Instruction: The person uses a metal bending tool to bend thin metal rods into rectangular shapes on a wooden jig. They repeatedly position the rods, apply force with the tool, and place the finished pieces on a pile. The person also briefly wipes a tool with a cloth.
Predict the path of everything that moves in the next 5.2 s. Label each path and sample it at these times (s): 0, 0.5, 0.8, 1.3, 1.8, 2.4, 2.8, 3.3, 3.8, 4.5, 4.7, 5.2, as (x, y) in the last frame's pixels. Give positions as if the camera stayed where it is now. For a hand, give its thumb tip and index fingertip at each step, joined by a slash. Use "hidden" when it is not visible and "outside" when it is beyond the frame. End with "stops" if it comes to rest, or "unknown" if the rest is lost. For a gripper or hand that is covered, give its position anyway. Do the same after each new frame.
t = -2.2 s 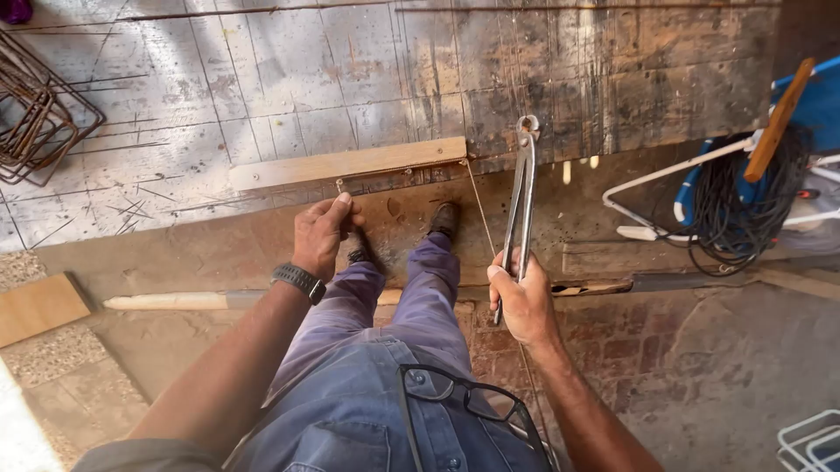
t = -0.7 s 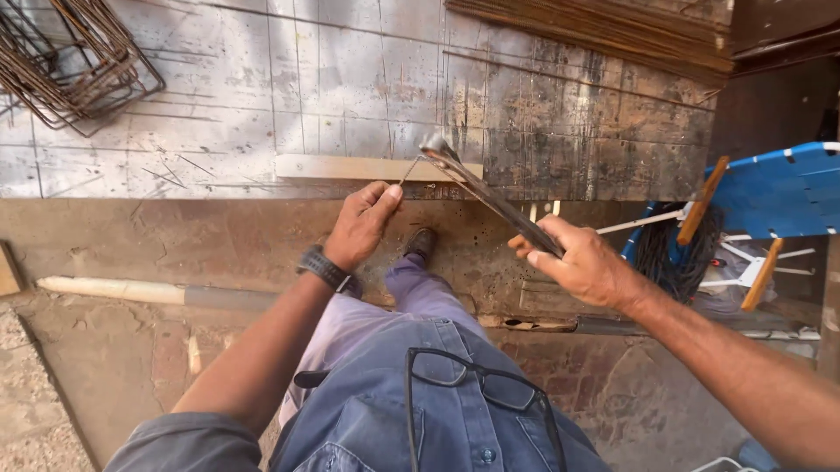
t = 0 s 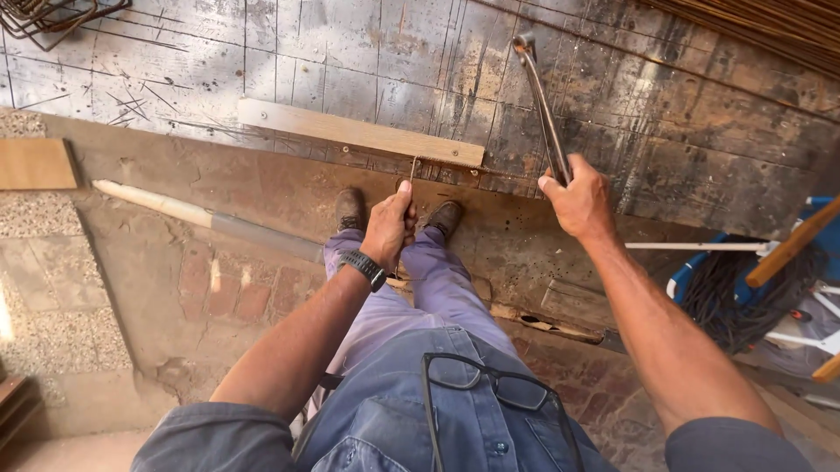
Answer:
long steel pincers: (545, 111) (563, 122) (556, 216) (543, 223) (535, 226) (529, 228) (514, 234) (531, 227) (532, 222) (510, 234) (494, 242) (455, 248)
thin metal rod bent into a rectangle: (430, 163) (437, 179) (434, 190) (437, 196) (432, 198) (436, 199) (435, 198) (437, 199) (438, 202) (439, 204) (440, 206) (439, 218)
left hand: (408, 182)/(414, 213) (410, 176)/(418, 194) (409, 164)/(422, 190) (411, 160)/(426, 194) stops
right hand: (543, 184)/(549, 179) (558, 188)/(566, 189) (588, 249)/(569, 246) (586, 242)/(559, 245) (573, 244)/(555, 262) (555, 274)/(553, 282) (530, 288)/(523, 289) (570, 256)/(553, 275) (572, 247)/(572, 270) (529, 301)/(529, 296) (497, 312)/(498, 308) (415, 310)/(419, 308)

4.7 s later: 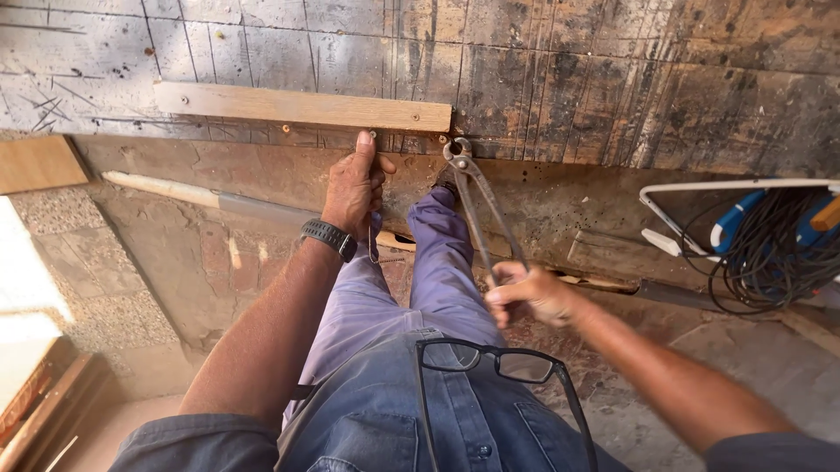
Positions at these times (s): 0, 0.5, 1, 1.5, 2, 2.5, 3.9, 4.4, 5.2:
long steel pincers: (482, 216) (438, 227) (412, 224) (403, 222) (398, 219) (438, 253) (437, 1) (523, 5) (550, 39)
thin metal rod bent into a rectangle: (411, 184) (412, 196) (408, 201) (404, 204) (401, 204) (404, 211) (282, 131) (365, 153) (375, 154)
left hand: (368, 132)/(393, 168) (369, 135)/(395, 170) (371, 140)/(394, 176) (371, 141)/(394, 176) (372, 141)/(394, 176) (371, 143)/(387, 184) (258, 158)/(258, 126) (262, 125)/(302, 162) (297, 117)/(332, 155)
right hand: (486, 298)/(490, 291) (395, 300)/(402, 296) (352, 285)/(359, 282) (343, 276)/(350, 272) (333, 268)/(342, 267) (395, 319)/(382, 292) outside (520, 137)/(523, 125) (548, 137)/(560, 133)

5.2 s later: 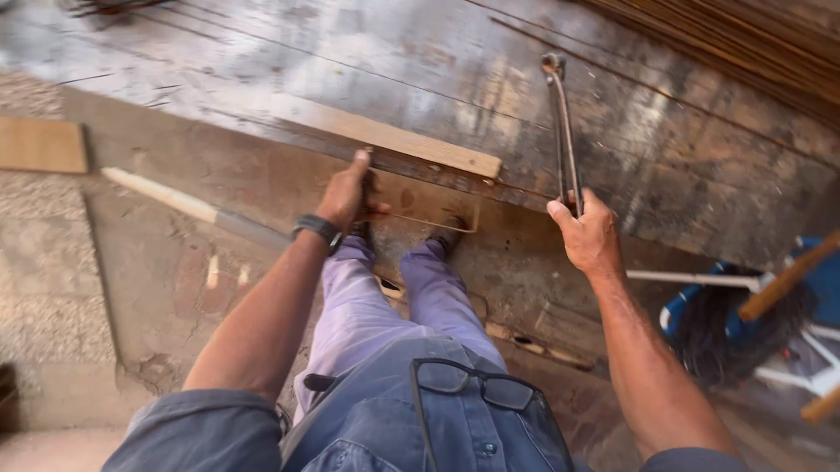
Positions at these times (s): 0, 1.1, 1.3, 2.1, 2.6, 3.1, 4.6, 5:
long steel pincers: (566, 138) (552, 238) (551, 238) (476, 263) (441, 249) (433, 242) (454, 265) (441, 252)
right hand: (556, 205)/(564, 204) (596, 258)/(571, 267) (590, 256)/(575, 276) (446, 320)/(443, 320) (386, 281)/(386, 285) (375, 271)/(375, 273) (442, 305)/(425, 282) (412, 280)/(388, 288)

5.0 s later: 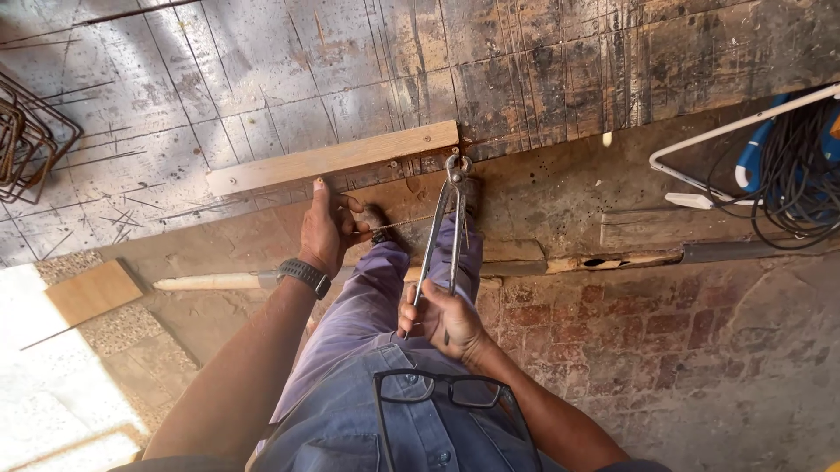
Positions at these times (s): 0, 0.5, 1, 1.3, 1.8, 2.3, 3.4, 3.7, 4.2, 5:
long steel pincers: (441, 236) (434, 233) (433, 230) (464, 249) (489, 170) (517, 105) (474, 136) (485, 114) (439, 90) (443, 74)
thin metal rod bent into a rectangle: (392, 194) (392, 194) (395, 193) (396, 190) (395, 193) (393, 166) (424, 221) (434, 222) (439, 228) (443, 218)
left hand: (319, 182)/(360, 206) (318, 179)/(361, 205) (318, 179)/(360, 204) (317, 179)/(357, 204) (323, 185)/(337, 201) (319, 167)/(326, 179) (402, 169)/(415, 209) (409, 178)/(421, 217) (402, 180)/(428, 205) (393, 177)/(419, 203)
right hand: (425, 278)/(406, 296) (400, 278)/(394, 292) (399, 275)/(390, 287) (449, 305)/(432, 293) (465, 229)/(471, 229) (488, 156)/(493, 153) (506, 207)/(503, 202) (498, 181)/(506, 179) (472, 158)/(488, 147) (474, 141)/(486, 126)

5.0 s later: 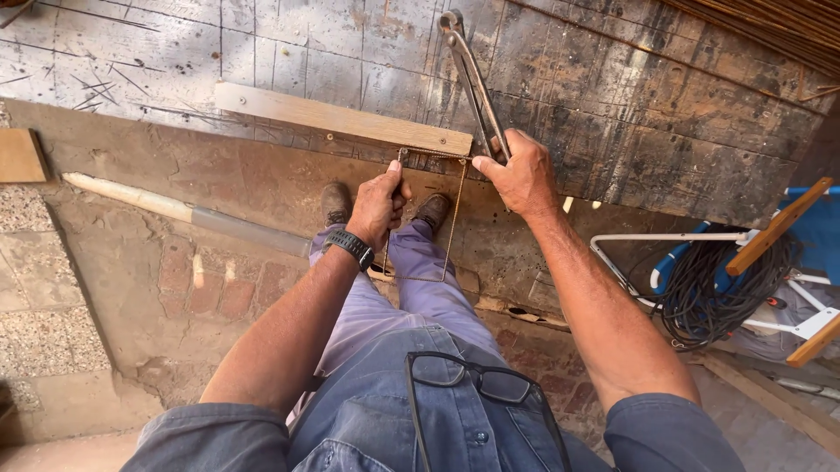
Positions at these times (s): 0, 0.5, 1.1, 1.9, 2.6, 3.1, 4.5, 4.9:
long steel pincers: (478, 92) (492, 85) (528, 227) (527, 214) (449, 241) (410, 231) (463, 213) (505, 260)
thin metal rod bent into a rectangle: (428, 216) (421, 210) (421, 211) (423, 211) (427, 211) (421, 216) (462, 223) (246, 97)
left hand: (399, 162)/(411, 195) (396, 159)/(405, 187) (395, 159)/(404, 184) (393, 158)/(402, 180) (401, 158)/(409, 183) (402, 157)/(409, 185) (427, 271)/(427, 265) (223, 175)/(226, 173)
right hand: (480, 160)/(496, 151) (487, 165)/(512, 156) (560, 248)/(536, 242) (552, 235)/(548, 257) (415, 294)/(415, 294) (357, 257)/(360, 256) (482, 260)/(492, 270) (513, 301)/(511, 299)

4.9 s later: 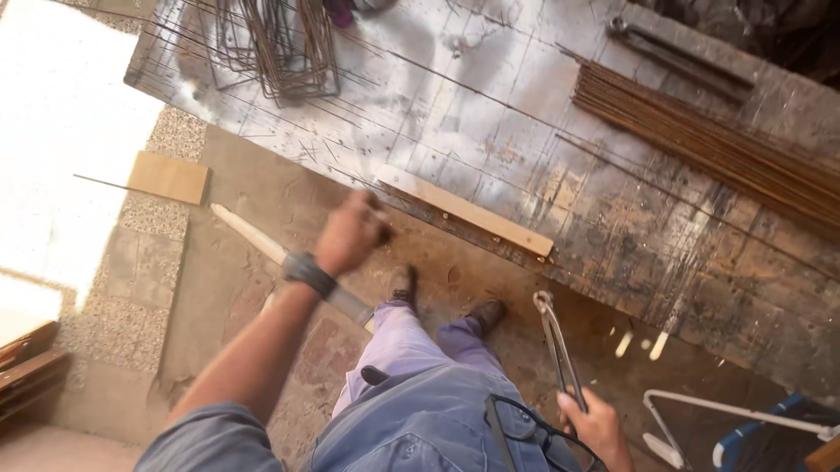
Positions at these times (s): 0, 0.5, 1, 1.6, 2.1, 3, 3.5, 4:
long steel pincers: (560, 357) (539, 374) (521, 374) (534, 419) outside (520, 448) (506, 414) (502, 417)
thin metal rod bent into a rectangle: (411, 172) (268, 20) (288, 3) hidden hidden hidden hidden hidden
straight thin rusty metal rod: (696, 207) (696, 207) (696, 207) (696, 207) (717, 210) (468, 213) (387, 181) (377, 179)
left hand: (380, 215)/(380, 215) (268, 46)/(267, 47) (323, 56)/(275, 20) (356, 34)/(328, 22) (574, 156)/(582, 147) (417, 159)/(380, 157) (304, 147)/(284, 141) (288, 141)/(271, 129)
right hand: (563, 397)/(560, 398) (532, 412)/(535, 415) (510, 412)/(505, 418) (520, 453)/(512, 457) outside (508, 468)/outside (498, 434)/(494, 435) (494, 436)/(499, 439)

